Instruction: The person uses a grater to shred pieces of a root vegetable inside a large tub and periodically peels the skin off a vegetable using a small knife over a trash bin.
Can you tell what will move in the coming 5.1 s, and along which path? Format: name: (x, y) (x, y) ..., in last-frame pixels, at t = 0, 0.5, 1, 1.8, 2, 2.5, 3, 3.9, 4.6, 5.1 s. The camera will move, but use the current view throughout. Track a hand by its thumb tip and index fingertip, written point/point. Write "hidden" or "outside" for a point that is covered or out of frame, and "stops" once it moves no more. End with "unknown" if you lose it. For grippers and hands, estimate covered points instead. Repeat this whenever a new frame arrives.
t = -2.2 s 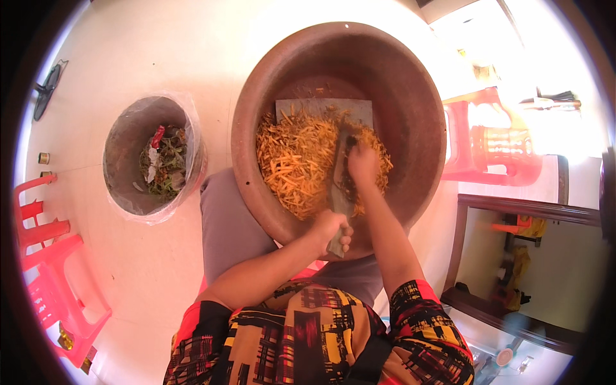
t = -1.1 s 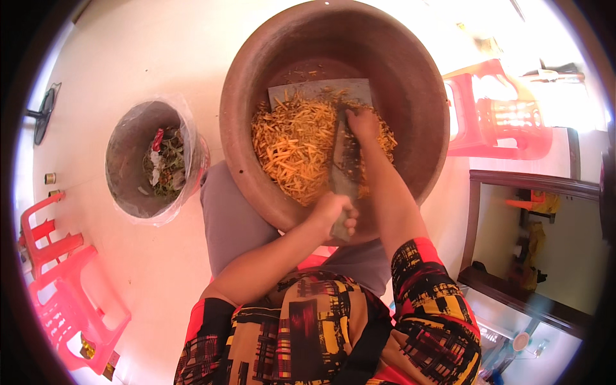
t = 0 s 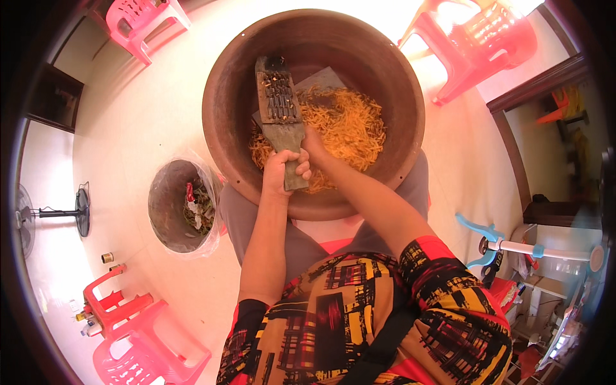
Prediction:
wooden paddle grater: (281, 116) (313, 129) (324, 142) (329, 148) stops
left hand: (291, 155)/(297, 151) (317, 169)/(325, 163) (329, 172)/(333, 176) (343, 174)/(344, 176) (347, 177)/(346, 177) stops
right hand: (292, 133)/(294, 134) (352, 102)/(352, 107) (352, 106)/(353, 114) (330, 124)/(342, 130) (335, 110)/(345, 112) (335, 122)/(346, 124) (337, 126)/(349, 127) (331, 102)/(343, 103) (328, 108)/(341, 109) (327, 102)/(339, 105)

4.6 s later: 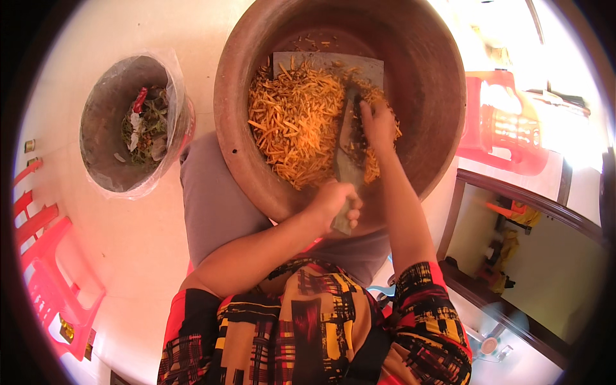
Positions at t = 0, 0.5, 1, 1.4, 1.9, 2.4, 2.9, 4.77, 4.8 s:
right hand: (363, 104)/(372, 112) (364, 95)/(371, 105) (366, 97)/(370, 103) (365, 121)/(370, 129) (365, 108)/(365, 120) (368, 117)/(371, 133) (363, 115)/(367, 125) (356, 100)/(361, 108) (356, 103)/(361, 111)

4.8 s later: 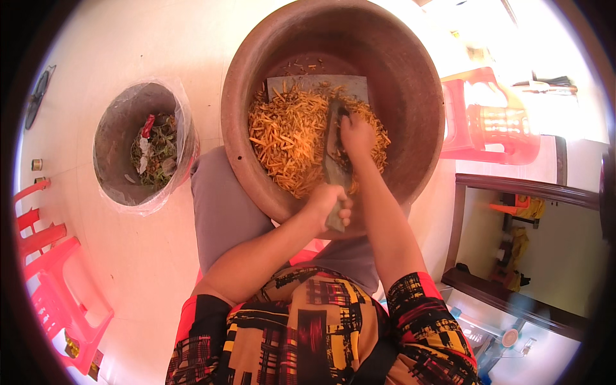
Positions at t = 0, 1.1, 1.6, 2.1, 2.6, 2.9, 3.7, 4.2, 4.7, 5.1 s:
right hand: (345, 118)/(350, 125) (342, 125)/(350, 133) (344, 123)/(351, 134) (343, 124)/(351, 136) (341, 123)/(349, 135) (346, 108)/(351, 119) (339, 113)/(348, 125) (340, 115)/(348, 125) (345, 125)/(350, 131) (354, 140)/(360, 145)

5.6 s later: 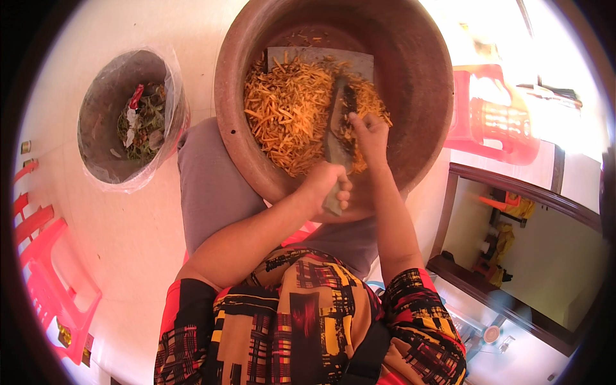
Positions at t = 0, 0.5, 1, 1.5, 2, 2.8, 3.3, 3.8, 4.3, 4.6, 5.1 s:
wooden paddle grater: (338, 139) (340, 140) (338, 142) (337, 141) (339, 140) (368, 80) (337, 72) (349, 80) (346, 90) (383, 79) (368, 37)
left hand: (344, 176)/(343, 174) (344, 179)/(344, 177) (344, 181)/(343, 179) (343, 181)/(342, 178) (341, 178)/(339, 174) (317, 137)/(317, 108) (292, 102)/(295, 76) (321, 117)/(319, 114) (324, 118)/(327, 121) (353, 123)/(352, 122) (347, 72)/(346, 93)
right hand: (354, 114)/(363, 131) (356, 97)/(362, 109) (350, 103)/(357, 112) (347, 103)/(353, 114) (354, 104)/(360, 107) (357, 150)/(359, 147) (351, 149)/(353, 147) stops

